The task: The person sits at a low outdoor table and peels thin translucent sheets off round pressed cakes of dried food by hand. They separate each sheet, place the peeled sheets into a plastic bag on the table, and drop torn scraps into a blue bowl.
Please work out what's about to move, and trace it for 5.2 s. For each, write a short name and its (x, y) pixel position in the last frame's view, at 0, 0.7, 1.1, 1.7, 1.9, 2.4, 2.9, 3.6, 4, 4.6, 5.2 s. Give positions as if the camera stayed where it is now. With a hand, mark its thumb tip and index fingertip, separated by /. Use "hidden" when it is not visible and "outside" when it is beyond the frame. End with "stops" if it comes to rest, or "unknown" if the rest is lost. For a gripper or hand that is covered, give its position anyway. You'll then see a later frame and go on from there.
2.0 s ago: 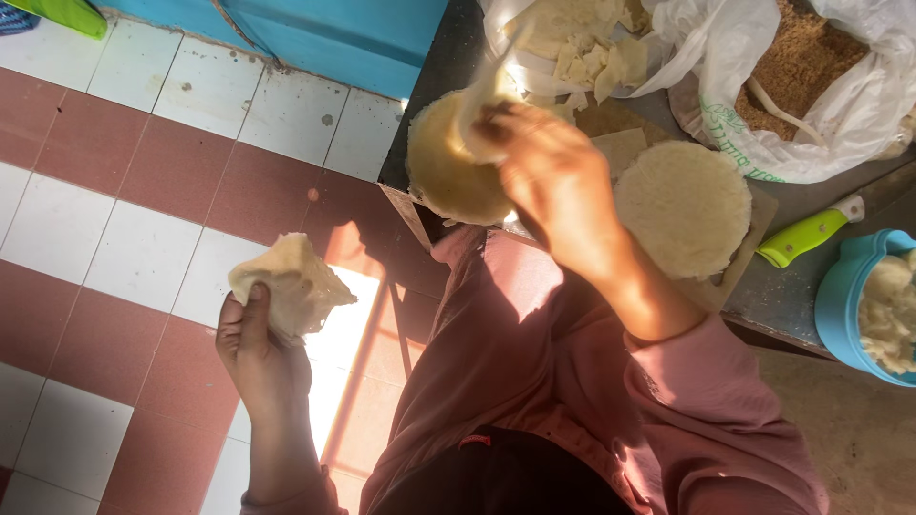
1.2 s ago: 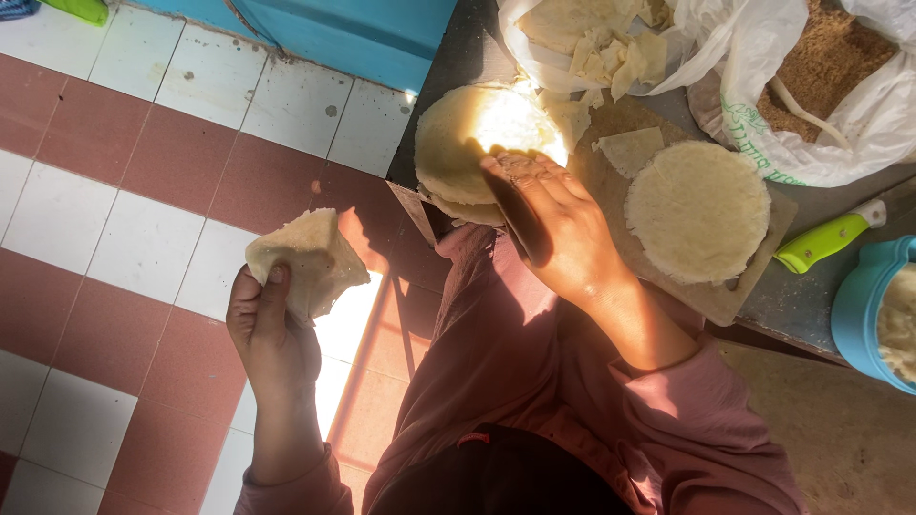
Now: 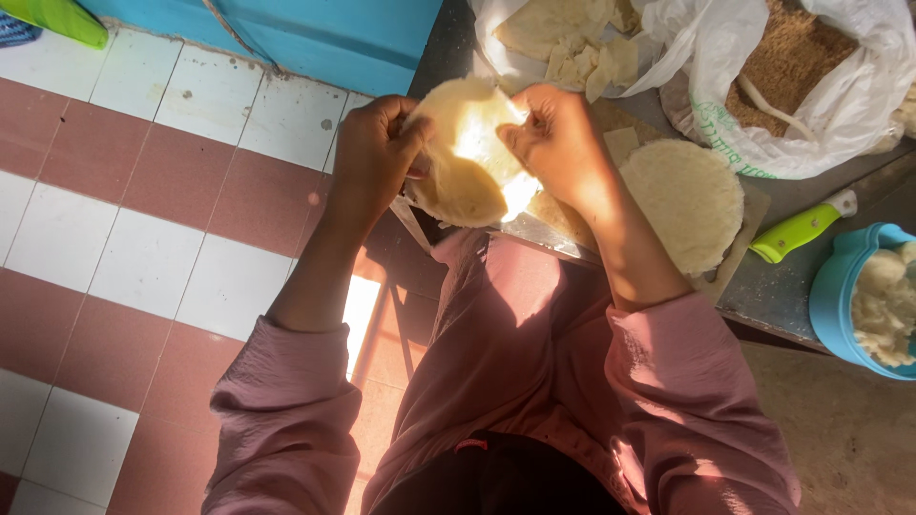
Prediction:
thin round pastry sheet: (469, 147) (443, 146) (443, 146) (443, 146) (443, 146) (443, 146) (443, 146) hidden hidden hidden hidden
thin round pastry sheet: hidden hidden hidden hidden hidden hidden (561, 215) (520, 131) (481, 143) (481, 152) (481, 152)
thin round pastry sheet: (681, 205) (645, 192) (617, 200) (611, 208) (614, 206) (612, 203) (592, 197) (699, 215) (696, 211) (667, 207) (541, 180)
left hand: (432, 118)/(434, 119) (485, 180)/(478, 161) (580, 224)/(580, 197) (568, 237)/(569, 211) (565, 231)/(566, 211) (562, 235)/(564, 224) (560, 233)/(559, 214) (466, 106)/(476, 72) (434, 110)/(433, 79) (454, 146)/(455, 113) (498, 203)/(543, 236)
right hand: (496, 128)/(501, 119) (605, 234)/(619, 225) (598, 232)/(594, 229) (588, 233)/(586, 230) (591, 231)/(587, 231) (592, 229)/(590, 226) (591, 240)/(594, 234) (761, 240)/(760, 205) (753, 232)/(750, 194) (717, 218)/(720, 217) (534, 241)/(540, 229)

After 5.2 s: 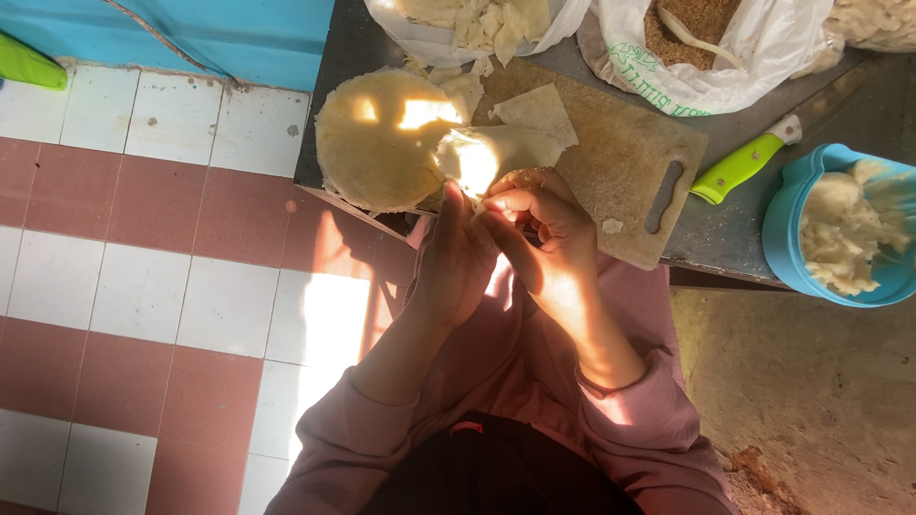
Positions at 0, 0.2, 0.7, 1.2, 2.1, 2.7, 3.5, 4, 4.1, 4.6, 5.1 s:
thin round pastry sheet: hidden hidden (469, 206) (432, 186) (396, 141) (389, 134) stops
thin round pastry sheet: (494, 160) (500, 164) (510, 206) (583, 182) (641, 190) (543, 208) (510, 218) (502, 212) (504, 213) (498, 198) (485, 215)
left hand: (446, 191)/(499, 216) (503, 218)/(508, 222) (450, 207)/(454, 189) (359, 147)/(378, 131) (357, 93)/(348, 88) (499, 217)/(501, 189) (503, 225)/(502, 198) (475, 216)/(483, 202) (488, 224)/(491, 208) (469, 222)/(473, 213) (409, 212)/(420, 201)
right hand: (488, 223)/(490, 210) (501, 213)/(499, 206) (543, 181)/(538, 177) (664, 144)/(656, 137) (696, 150)/(693, 141) (578, 183)/(576, 176) (534, 206)/(525, 206) (502, 221)/(508, 216) (498, 227)/(507, 223) (521, 212)/(523, 202) (552, 196)/(541, 185)

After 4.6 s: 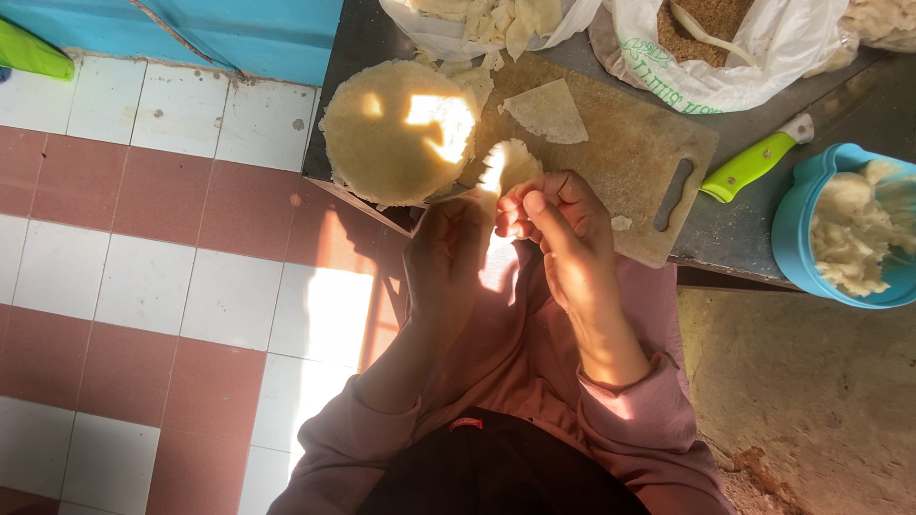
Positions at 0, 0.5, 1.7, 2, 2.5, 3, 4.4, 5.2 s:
thin round pastry sheet: (504, 193) (491, 209) (444, 211) (353, 51) (397, 127) (390, 131) (406, 139) (407, 129)
thin round pastry sheet: hidden (448, 222) (343, 238) (338, 227) (328, 207) (316, 184) (308, 220) (308, 153)
left hand: (474, 216)/(478, 208) (415, 205)/(425, 195) (398, 196)/(400, 186) (355, 128)/(363, 111) (387, 191)/(390, 174) (369, 188)/(361, 142) (359, 140)/(351, 133) (345, 74)/(326, 80)
right hand: (526, 207)/(528, 197) (557, 192)/(546, 180) (455, 157)/(445, 146) (431, 99)/(408, 88) (471, 164)/(444, 160) (498, 156)/(447, 125) (444, 81)/(436, 65) (412, 71)/(411, 43)

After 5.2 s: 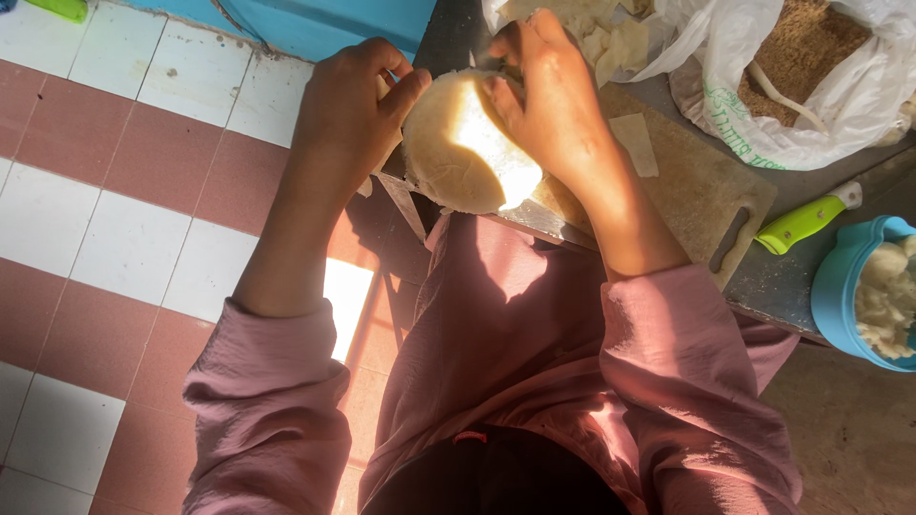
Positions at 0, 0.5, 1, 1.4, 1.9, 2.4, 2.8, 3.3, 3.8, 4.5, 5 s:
thin round pastry sheet: (375, 150) (430, 123) (477, 136) (477, 144) (473, 140) (488, 150) stops
bunch of round pastry sheets: hidden hidden hidden hidden hidden (559, 6) (559, 6) outside outside (625, 199) (656, 229)
white plastic bag of pastry sheets and scraps: (590, 36) (590, 36) (590, 36) (590, 36) (590, 36) (590, 36) (590, 36) outside outside outside outside
left hand: (426, 78)/(402, 80) (427, 93)/(429, 61) (437, 94)/(433, 91) (426, 95)/(421, 99) (432, 89)/(423, 87) (445, 97)/(447, 74) (481, 144)/(477, 111) (507, 3)/outside outside (570, 197)/(608, 214) (640, 247)/(645, 193)
right hand: (488, 85)/(495, 58) (478, 103)/(487, 90) (515, 89)/(521, 94) (518, 105)/(522, 103) (511, 99)/(513, 88) (487, 211)/(485, 195) (523, 161)/(526, 154) outside outside (617, 259)/(640, 225) (648, 279)/(651, 265)

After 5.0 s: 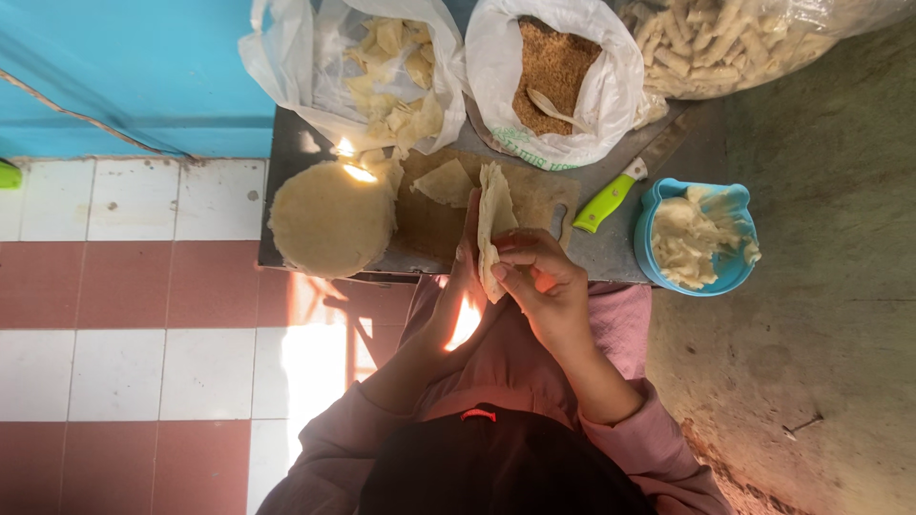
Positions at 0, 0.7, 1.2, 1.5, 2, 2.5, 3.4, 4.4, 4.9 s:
bunch of round pastry sheets: (494, 229) (548, 224) (515, 248) (513, 247) (506, 228) (486, 247) (413, 218) (512, 222) (510, 229)
round pastry sheet layer: hidden hidden hidden hidden hidden (502, 224) (536, 212) (555, 177) (555, 177)
left hand: (461, 253)/(477, 204) (532, 255)/(535, 224) (501, 251)/(506, 240) (509, 244)/(509, 212) (529, 291)/(510, 228) (467, 245)/(476, 224) (357, 199)/(381, 188) (516, 252)/(515, 238) (469, 224)/(475, 216)
right hand: (498, 270)/(496, 259) (546, 262)/(554, 252) (513, 282)/(530, 277) (517, 288)/(531, 280) (527, 258)/(528, 246) (508, 259)/(510, 255) (579, 220)/(587, 217) (527, 256)/(529, 241) (548, 234)/(544, 230)

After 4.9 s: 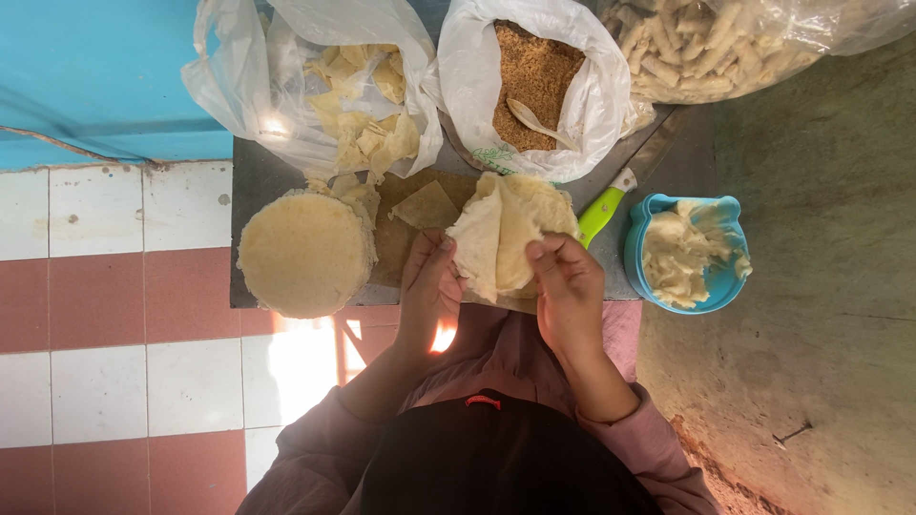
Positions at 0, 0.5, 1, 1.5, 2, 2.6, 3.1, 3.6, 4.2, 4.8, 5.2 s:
bunch of round pastry sheets: (494, 243) (475, 243) (476, 261) (439, 245) (420, 222) (502, 243) (495, 242) (490, 239) (486, 247) (468, 238) (464, 242)
round pastry sheet layer: (520, 240) (504, 242) (520, 258) (524, 236) (511, 231) (528, 211) stops
left hand: (451, 243)/(456, 233) (449, 241)/(470, 244) (445, 248)/(462, 230) (395, 222)/(421, 216) (392, 230)/(401, 215) (498, 259)/(492, 226) (479, 255)/(496, 253) (480, 267)/(482, 241) (492, 277)/(487, 250) (497, 282)/(491, 270) (485, 278)/(490, 266)
right hand: (534, 248)/(528, 244) (511, 261)/(524, 241) (518, 259)/(515, 246) (561, 238)/(561, 226) (557, 214)/(562, 187) (525, 248)/(518, 239) (499, 263)/(504, 235) (508, 265)/(507, 259) (520, 270)/(515, 262) (518, 270)/(526, 245) (506, 273)/(505, 260)

